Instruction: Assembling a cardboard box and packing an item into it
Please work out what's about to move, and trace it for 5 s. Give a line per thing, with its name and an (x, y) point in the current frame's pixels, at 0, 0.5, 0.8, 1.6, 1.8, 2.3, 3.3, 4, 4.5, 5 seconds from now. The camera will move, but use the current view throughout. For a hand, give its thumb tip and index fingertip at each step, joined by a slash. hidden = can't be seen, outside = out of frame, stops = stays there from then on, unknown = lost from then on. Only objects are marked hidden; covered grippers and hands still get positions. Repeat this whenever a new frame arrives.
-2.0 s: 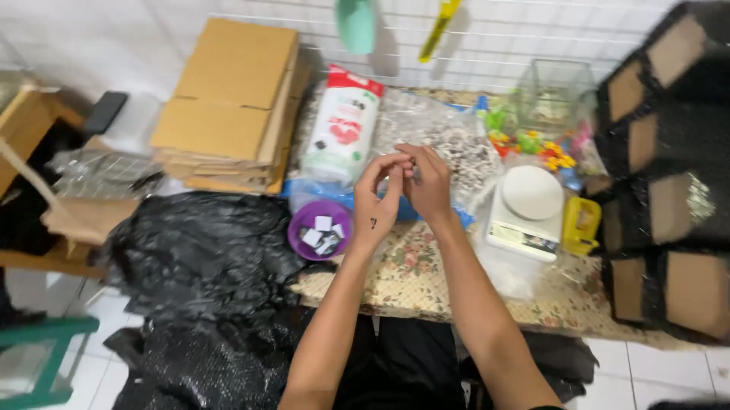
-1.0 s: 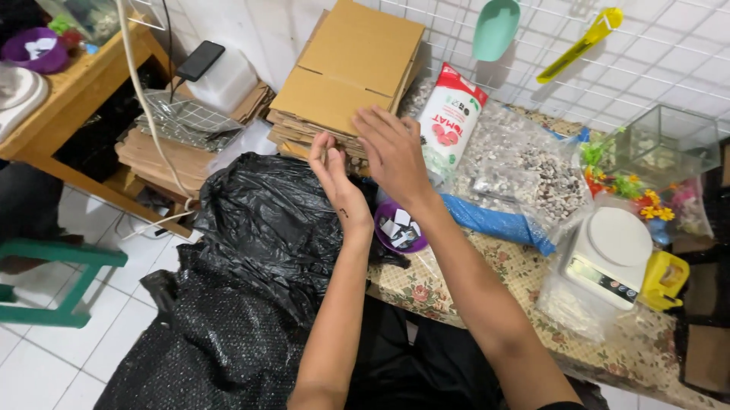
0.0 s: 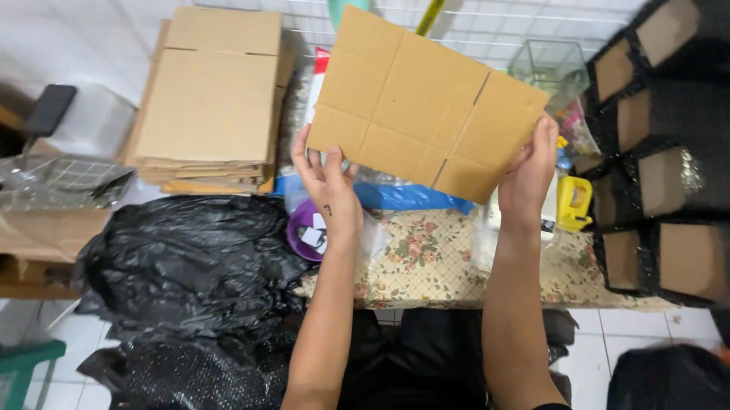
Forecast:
brown cardboard box: (422, 108) (465, 89) (444, 99) (451, 113) (446, 115) (434, 125) (458, 114) (452, 130) (461, 131) (468, 134)
left hand: (333, 147)/(306, 128) (367, 105)/(351, 92) (375, 104)/(358, 93) (374, 120)/(385, 93) (381, 119)/(389, 107) (411, 118)/(399, 115) (424, 140)/(417, 96) (422, 125)/(407, 68) (428, 124)/(424, 99) (427, 147)/(448, 127)
right hand: (550, 124)/(539, 114) (565, 105)/(586, 87) (539, 113)/(552, 94) (560, 119)/(523, 98) (537, 111)/(511, 93) (513, 111)/(503, 97) (542, 110)/(544, 106) (520, 116)/(519, 111) (535, 117)/(532, 98) (537, 117)/(541, 94)

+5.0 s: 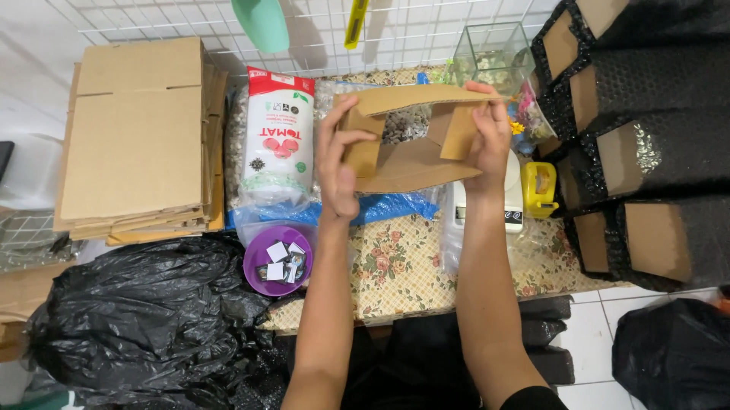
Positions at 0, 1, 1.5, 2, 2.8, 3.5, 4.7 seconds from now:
brown cardboard box: (411, 137) (389, 127) (386, 89) (372, 98) (396, 102) (388, 95) (396, 132)
left hand: (346, 171)/(375, 141) (356, 127)/(303, 105) (418, 144)/(316, 100) (386, 144)/(308, 93) (409, 178)/(344, 101) (347, 145)/(329, 105) (394, 145)/(344, 98)
right hand: (475, 112)/(477, 85) (435, 113)/(441, 90) (455, 112)/(463, 103) (440, 127)/(413, 102) (402, 140)/(412, 110) (430, 125)/(436, 89) (404, 134)/(432, 84)

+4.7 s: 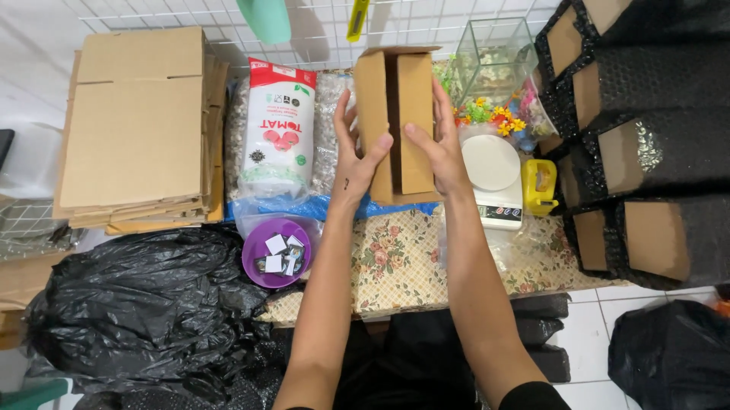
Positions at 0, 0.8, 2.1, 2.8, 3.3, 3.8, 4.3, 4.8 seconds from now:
brown cardboard box: (397, 125) (402, 107) (393, 86) (393, 116) (394, 126) (396, 127) (395, 133) (389, 137)
left hand: (394, 138)/(345, 90) (340, 120)/(349, 108) (385, 141)/(366, 115) (304, 134)/(314, 100) (333, 138)/(359, 109) (330, 138)/(353, 113) (327, 135)/(335, 110) (325, 137)/(335, 123)
right hand: (405, 127)/(434, 77) (469, 121)/(446, 100) (469, 99)/(434, 83) (446, 106)/(447, 84) (450, 108)/(447, 87) (440, 113)/(449, 85) (458, 109)/(441, 85) (423, 138)/(440, 85)

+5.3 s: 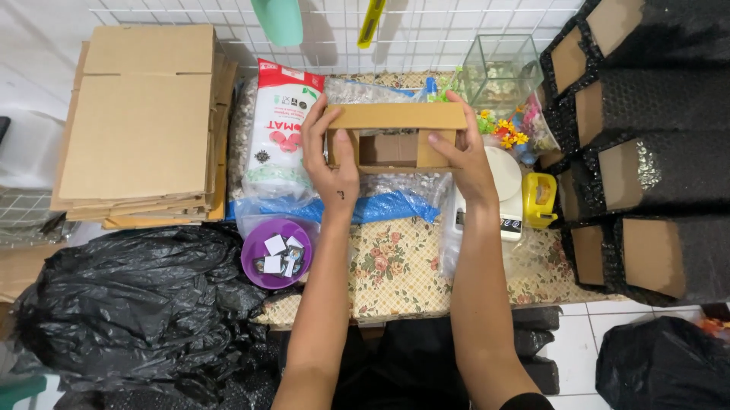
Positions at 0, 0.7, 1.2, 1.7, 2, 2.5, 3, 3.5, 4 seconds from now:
brown cardboard box: (395, 137) (398, 93) (406, 115) (411, 110) (419, 113) (418, 117) (392, 132) (400, 141) (399, 146)
left hand: (338, 129)/(339, 109) (431, 163)/(403, 118) (371, 131)/(368, 112) (425, 155)/(432, 121) (434, 162)/(429, 158) (425, 180)/(417, 172) (401, 177)/(390, 174) (393, 170)/(389, 183) (394, 162)/(379, 139)
right hand: (427, 140)/(450, 95) (432, 137)/(452, 124) (447, 143)/(451, 86) (463, 120)/(446, 98) (468, 118)/(453, 103) (469, 70)/(472, 45) (427, 59)/(411, 75) (406, 85)/(406, 92) (401, 119)/(418, 99)

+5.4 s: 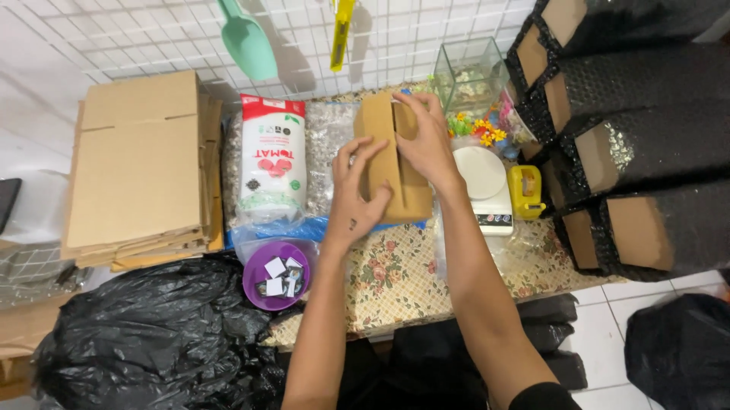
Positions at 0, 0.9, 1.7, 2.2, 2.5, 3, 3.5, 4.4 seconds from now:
brown cardboard box: (394, 157) (381, 172) (384, 174) (383, 173) (377, 173) (338, 142) (365, 150) (369, 154)
left hand: (384, 189)/(386, 142) (356, 160)/(358, 111) (382, 158)/(376, 133) (356, 138)/(338, 112) (356, 144)/(342, 115) (308, 165)/(277, 144) (323, 153)/(303, 129) (305, 154)/(317, 134)
right hand: (395, 135)/(393, 94) (371, 133)/(377, 115) (378, 134)/(386, 103) (398, 134)/(396, 115) (389, 142)/(396, 105) (386, 150)/(394, 114) (404, 149)/(425, 97) (402, 168)/(432, 98)

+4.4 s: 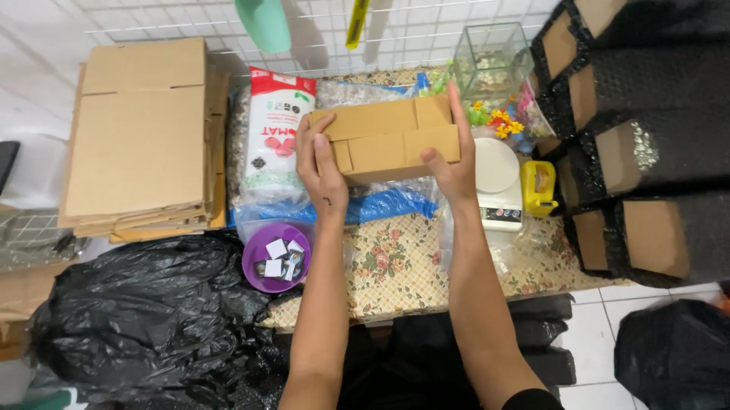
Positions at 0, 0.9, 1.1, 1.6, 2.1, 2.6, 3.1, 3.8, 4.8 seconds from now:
brown cardboard box: (384, 139) (390, 145) (385, 119) (414, 121) (424, 105) (407, 99) (405, 119) (387, 95) (387, 76)
left hand: (318, 135)/(332, 115) (337, 138)/(351, 132) (288, 138)/(321, 123) (317, 133)/(360, 133) (429, 173)/(397, 130) (345, 142)/(354, 144) (341, 140)/(348, 148) (373, 147)/(308, 142) (316, 126)/(290, 112)
right hand: (419, 156)/(456, 84) (464, 132)/(443, 97) (472, 127)/(454, 85) (433, 147)/(438, 122) (440, 138)/(485, 113) (449, 118)/(438, 115) (463, 116)/(445, 102) (449, 124)/(461, 107) (456, 114)/(472, 94)

